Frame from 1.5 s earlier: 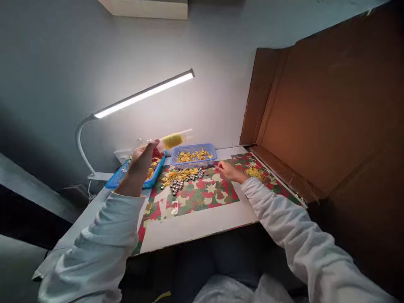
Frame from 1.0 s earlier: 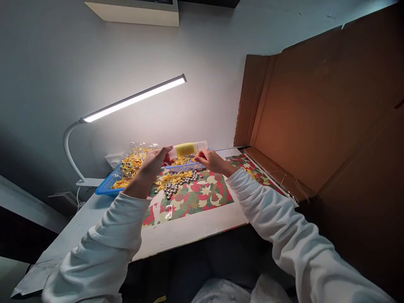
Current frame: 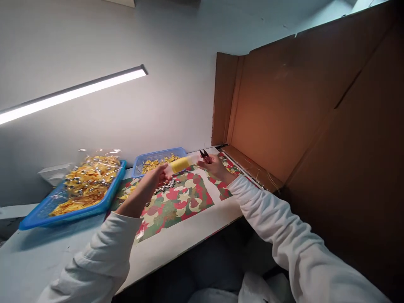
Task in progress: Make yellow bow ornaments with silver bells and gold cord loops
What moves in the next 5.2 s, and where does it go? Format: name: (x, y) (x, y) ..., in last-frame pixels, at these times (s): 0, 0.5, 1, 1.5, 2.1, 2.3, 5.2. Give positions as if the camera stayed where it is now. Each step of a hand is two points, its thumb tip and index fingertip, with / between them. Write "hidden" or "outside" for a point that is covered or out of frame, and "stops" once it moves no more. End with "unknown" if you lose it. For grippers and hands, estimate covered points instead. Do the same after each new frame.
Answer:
yellow thread spool: (181, 165) (238, 151) (242, 152) stops
red thread snips: (205, 157) (239, 140) (244, 139) (205, 177) (210, 181) stops
left hand: (168, 164)/(168, 172) (187, 171)/(189, 174) (134, 179)/(133, 183) (148, 217)/(146, 216) (149, 226)/(145, 232) (141, 222)/(137, 231) unknown
right hand: (197, 160)/(199, 160) (233, 145)/(239, 145) (239, 140)/(246, 141) (207, 179)/(209, 178) (168, 212)/(168, 208) (150, 232)/(147, 221) outside

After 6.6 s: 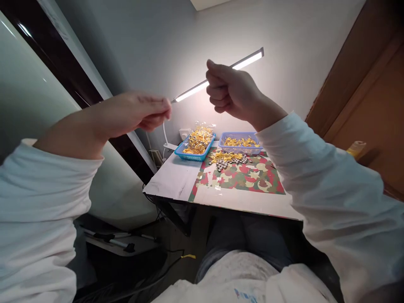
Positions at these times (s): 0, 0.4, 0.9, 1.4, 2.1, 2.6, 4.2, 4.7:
length of yellow thread: (189, 83) (298, 109) hidden hidden hidden hidden (243, 166) (244, 162)
left hand: (170, 107)/(164, 122) (150, 231)/(139, 245) unknown
right hand: (201, 61)/(227, 82) outside/(323, 47) unknown

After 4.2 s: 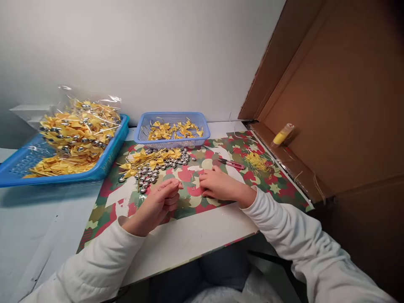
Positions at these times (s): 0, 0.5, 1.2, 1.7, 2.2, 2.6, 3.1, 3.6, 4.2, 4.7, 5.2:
length of yellow thread: (182, 184) (182, 181) (182, 176) (187, 183) (188, 184) (190, 183) hidden hidden (189, 188) (190, 188) (193, 187)
sewing needle: hidden hidden hidden hidden hidden (198, 169) (196, 177) (195, 183) (191, 187) (194, 184) (194, 184)
right hand: (203, 193)/(207, 195) (216, 181)/(209, 183) (197, 178)/(202, 177) (190, 183)/(192, 186) (190, 184)/(191, 186) (202, 169)/(203, 172) (197, 179)/(198, 180) (194, 185)/(194, 184) (190, 193)/(191, 194) (192, 189)/(195, 188) (197, 186)/(197, 188)

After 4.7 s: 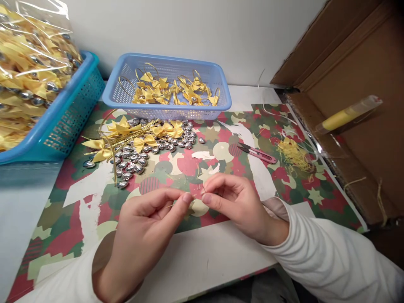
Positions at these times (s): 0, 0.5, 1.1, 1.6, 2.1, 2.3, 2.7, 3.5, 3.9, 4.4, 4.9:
sewing needle: (202, 193) (201, 193) (206, 184) (198, 197) stops
left hand: (192, 195)/(191, 210) (199, 198)/(201, 209) (198, 195)/(197, 208) (189, 195)/(186, 211) (189, 194)/(185, 211) (190, 194)/(185, 213) (189, 195)/(186, 213) (191, 195)/(187, 212) (190, 195)/(186, 213) (191, 193)/(189, 207) (191, 195)/(189, 208)
right hand: (197, 202)/(203, 200) (206, 195)/(207, 204) (206, 186)/(209, 189) (196, 200)/(203, 206) (195, 200)/(201, 207) (193, 205)/(202, 206) (193, 203)/(203, 206) (194, 202)/(204, 205) (192, 206)/(203, 205) stops

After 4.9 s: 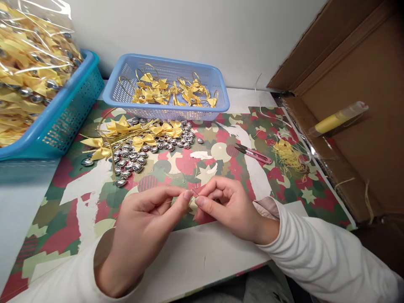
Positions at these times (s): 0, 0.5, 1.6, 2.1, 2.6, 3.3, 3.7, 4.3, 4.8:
left hand: (189, 193)/(187, 206) (189, 192)/(187, 205) (186, 196)/(181, 211) (194, 198)/(195, 209) (176, 183)/(181, 171) (198, 195)/(195, 213) (194, 196)/(189, 212) (196, 198)/(187, 219) (195, 196)/(187, 218)
right hand: (192, 203)/(201, 204) (192, 204)/(200, 204) (193, 205)/(201, 208) (201, 197)/(206, 200) (203, 195)/(207, 202) (204, 192)/(208, 196) (197, 204)/(205, 214) (199, 206)/(210, 217) (200, 206)/(210, 217)

